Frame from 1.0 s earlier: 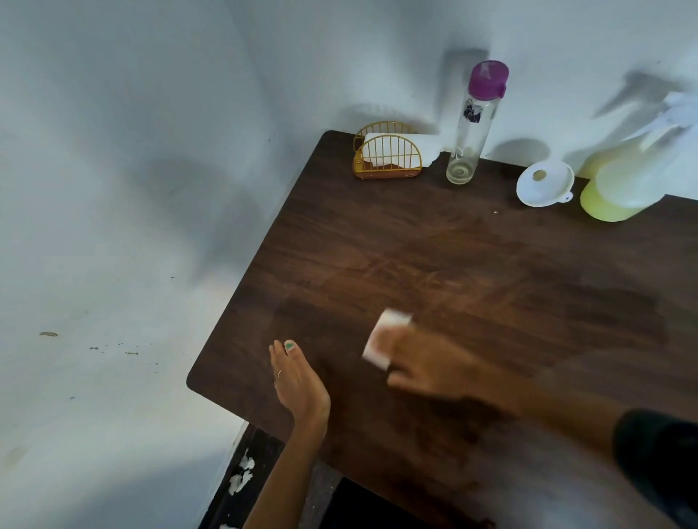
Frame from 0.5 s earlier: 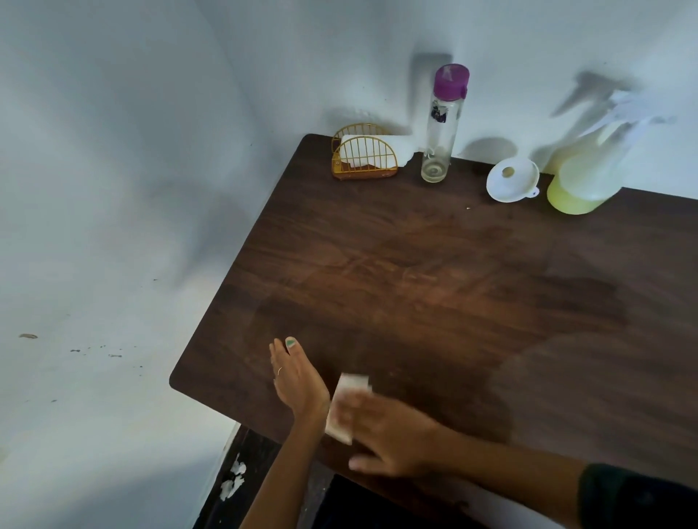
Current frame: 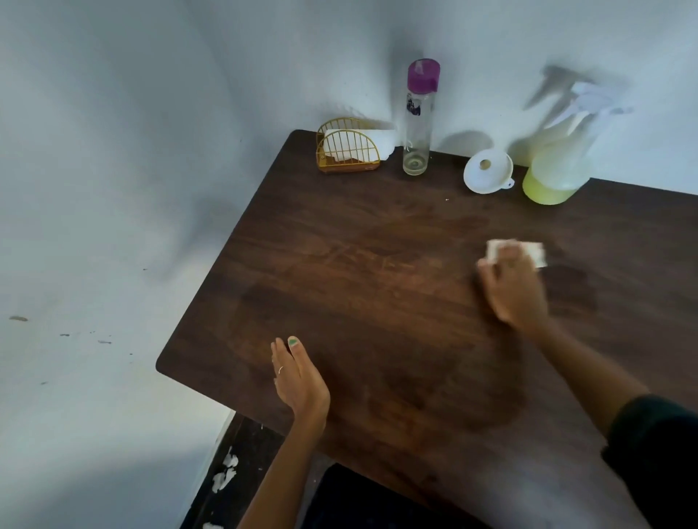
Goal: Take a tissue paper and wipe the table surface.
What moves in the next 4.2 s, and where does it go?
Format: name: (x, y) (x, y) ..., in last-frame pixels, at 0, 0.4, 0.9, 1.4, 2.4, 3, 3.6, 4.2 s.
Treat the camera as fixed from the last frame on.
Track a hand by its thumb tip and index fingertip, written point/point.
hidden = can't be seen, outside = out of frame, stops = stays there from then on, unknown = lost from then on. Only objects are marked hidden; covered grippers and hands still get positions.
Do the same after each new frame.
white tissue paper: (516, 254) (416, 353) (406, 419) (557, 356) (526, 286) (388, 456) (497, 493) outside
left hand: (287, 339)/(274, 337) (307, 344)/(290, 340) (328, 365)/(310, 356) (323, 414)/(310, 395) (322, 404)/(305, 380) (338, 466)/(328, 435) (480, 501)/(483, 480) outside
right hand: (486, 263)/(513, 254) (416, 384)/(411, 350) (389, 474)/(391, 421) (523, 369)/(539, 353) (490, 300)/(516, 282) (400, 486)/(380, 454) (496, 499)/(504, 484) outside

